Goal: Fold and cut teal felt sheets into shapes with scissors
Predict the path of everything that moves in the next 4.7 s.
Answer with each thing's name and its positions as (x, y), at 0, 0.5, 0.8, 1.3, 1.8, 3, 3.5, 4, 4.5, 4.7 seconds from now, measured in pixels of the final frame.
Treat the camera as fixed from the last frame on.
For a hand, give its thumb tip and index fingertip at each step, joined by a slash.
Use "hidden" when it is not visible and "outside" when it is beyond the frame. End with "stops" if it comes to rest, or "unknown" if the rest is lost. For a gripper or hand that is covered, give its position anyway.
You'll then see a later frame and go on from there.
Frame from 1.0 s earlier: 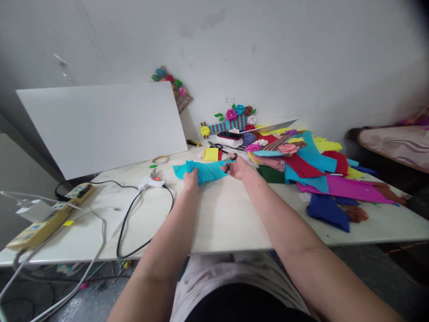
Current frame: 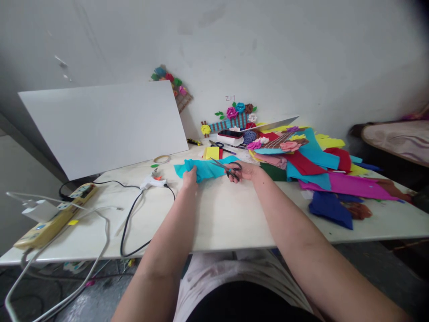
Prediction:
dark-handled scissors: (227, 169) (234, 173) (234, 175) (227, 176) (220, 176) (216, 174) stops
left hand: (196, 165)/(195, 163) (194, 165)/(191, 162) (194, 165)/(192, 161) (194, 165)/(191, 162) (192, 165)/(190, 163) stops
right hand: (223, 164)/(226, 174) (229, 170)/(231, 178) (226, 173)/(233, 182) (221, 173)/(225, 181) (214, 173)/(219, 181) (209, 172)/(215, 177) (209, 173)/(216, 177) (208, 173)/(216, 177) (209, 176)/(217, 177) (210, 177)/(217, 178)

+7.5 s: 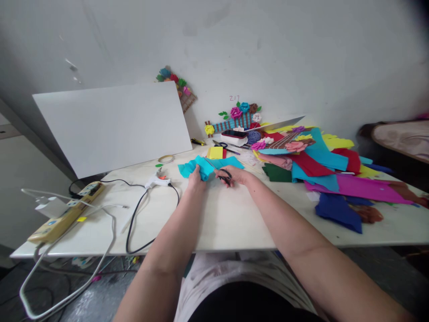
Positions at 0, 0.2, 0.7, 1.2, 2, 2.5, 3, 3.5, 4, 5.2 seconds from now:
right hand: (212, 171)/(216, 178) (212, 173)/(216, 178) (212, 175)/(217, 179) (212, 170)/(216, 178) (213, 174)/(217, 178) (212, 173)/(217, 178) (211, 171)/(218, 177) (213, 174)/(221, 176) (216, 175)/(213, 168) (213, 168)/(215, 177)

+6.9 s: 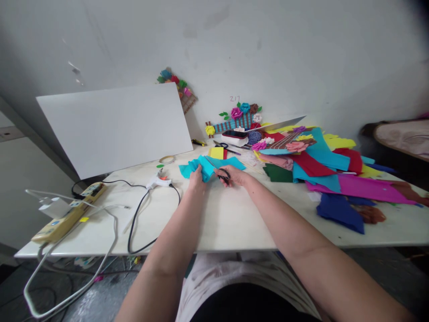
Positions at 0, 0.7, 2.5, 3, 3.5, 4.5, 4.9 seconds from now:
right hand: (212, 171)/(217, 177) (211, 177)/(219, 179) (210, 180)/(219, 182) (211, 181)/(219, 182) (211, 176)/(216, 181) stops

